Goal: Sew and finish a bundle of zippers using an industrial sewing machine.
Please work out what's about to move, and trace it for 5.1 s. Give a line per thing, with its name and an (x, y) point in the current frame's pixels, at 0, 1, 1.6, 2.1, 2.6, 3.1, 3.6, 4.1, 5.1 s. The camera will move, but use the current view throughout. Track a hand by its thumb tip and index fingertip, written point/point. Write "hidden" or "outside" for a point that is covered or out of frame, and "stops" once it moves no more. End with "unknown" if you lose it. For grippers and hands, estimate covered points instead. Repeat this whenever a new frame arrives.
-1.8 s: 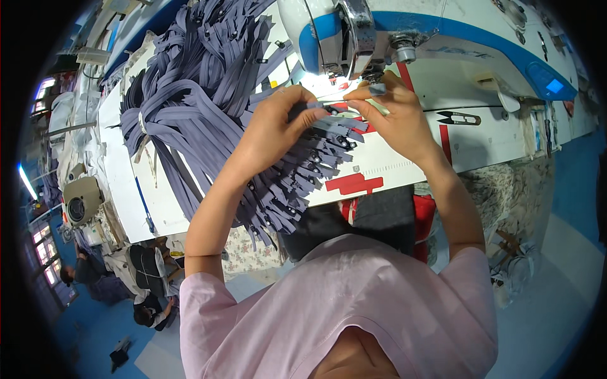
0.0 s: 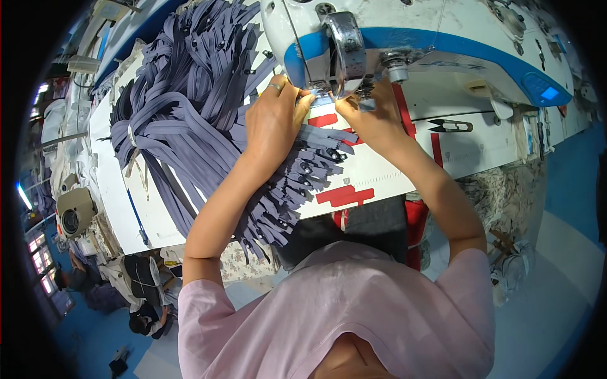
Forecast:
gray-purple zipper: hidden hidden hidden hidden hidden hidden (308, 129) (306, 134) (313, 101)
left hand: (310, 100)/(296, 99) (302, 97)/(294, 88) (303, 96)/(291, 90) (302, 95)/(291, 88) (300, 94)/(289, 88) (304, 98)/(291, 92) (279, 84)/(271, 60) (287, 141)/(286, 130) (302, 104)/(296, 93)
right hand: (338, 105)/(346, 98) (342, 95)/(338, 75) (337, 95)/(342, 81) (335, 96)/(340, 80) (335, 96)/(339, 80) (341, 98)/(341, 88) (347, 130)/(351, 124) (329, 158)/(328, 134) (339, 107)/(347, 98)

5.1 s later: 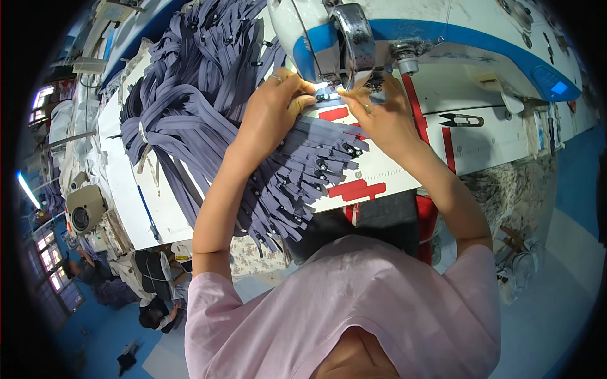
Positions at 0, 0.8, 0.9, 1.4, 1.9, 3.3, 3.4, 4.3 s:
gray-purple zipper: (322, 95) (328, 92) (327, 92) (323, 92) (321, 91) (318, 90) (319, 90) (290, 86)
left hand: (311, 97)/(305, 88) (319, 97)/(312, 94) (318, 95)/(309, 92) (311, 91)/(300, 87) (307, 90)/(302, 81) (306, 91)/(297, 82) (308, 93)/(299, 81) (320, 116)/(318, 103)
right hand: (348, 101)/(357, 91) (351, 96)/(359, 93) (349, 94)/(355, 87) (353, 90)/(353, 68) (343, 93)/(347, 82) (345, 89)/(349, 71) (345, 90)/(350, 66) (351, 130)/(355, 123)

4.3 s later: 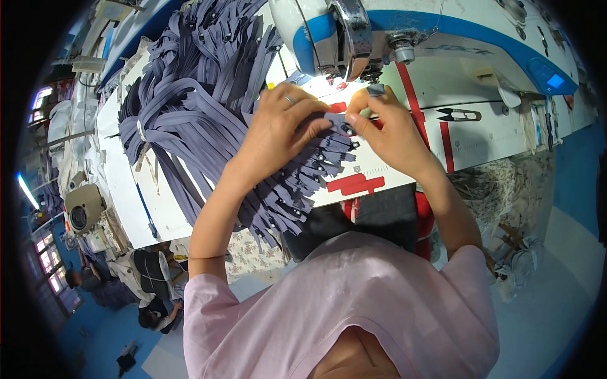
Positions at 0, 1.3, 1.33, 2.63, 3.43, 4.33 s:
gray-purple zipper: (332, 118) (330, 97) (330, 96) (325, 103) (333, 94) (321, 85)
left hand: (318, 110)/(317, 98) (332, 105)/(326, 94) (332, 104)/(326, 94) (326, 103)/(313, 98) (325, 99)/(323, 94) (316, 85)/(303, 81)
right hand: (350, 125)/(354, 118) (346, 99)/(353, 95) (345, 99)/(353, 96) (332, 98)/(340, 103) (346, 99)/(353, 89) (341, 87)/(344, 74)

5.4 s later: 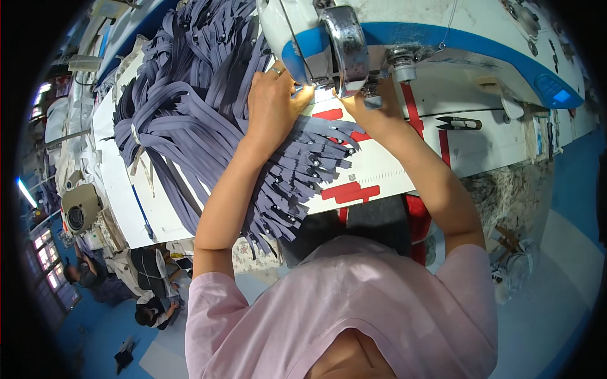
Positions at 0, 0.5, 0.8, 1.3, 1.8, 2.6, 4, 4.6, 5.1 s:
gray-purple zipper: hidden hidden hidden hidden (313, 123) (319, 96) (322, 91) stops
left hand: (309, 91)/(304, 79) (305, 89)/(297, 79) (304, 89)/(296, 77) (306, 87)/(300, 77) (282, 82)/(284, 75) (309, 98)/(303, 91) (310, 90)/(304, 81) (309, 91)/(303, 79) (308, 91)/(299, 80)
right hand: (346, 86)/(340, 68) (336, 87)/(336, 73) (335, 83)/(336, 69) (337, 84)/(340, 73) (352, 133)/(355, 124) (345, 104)/(356, 89) (341, 92)/(343, 82) (342, 91)/(342, 79) (340, 88)/(337, 75)

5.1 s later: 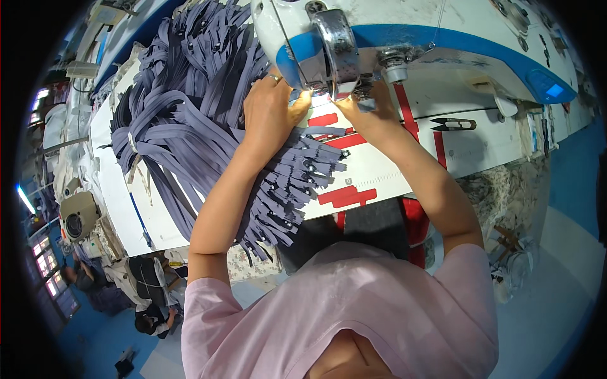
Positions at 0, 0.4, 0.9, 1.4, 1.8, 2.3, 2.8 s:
gray-purple zipper: (318, 96) (321, 92) (311, 87) (287, 89) stops
thin sewing thread: hidden hidden hidden (301, 151) (303, 164) (307, 87) (317, 95)
left hand: (303, 97)/(294, 86) (306, 93)/(295, 86) (297, 90)/(281, 76) (230, 208)/(240, 200) (300, 199)/(300, 196) (302, 116)/(308, 77) (302, 117)/(306, 105)
right hand: (335, 93)/(331, 80) (333, 94)/(333, 80) (341, 84)/(345, 77) (347, 131)/(338, 123) (327, 128)/(294, 123) (314, 81)/(302, 98) (329, 84)/(316, 90)

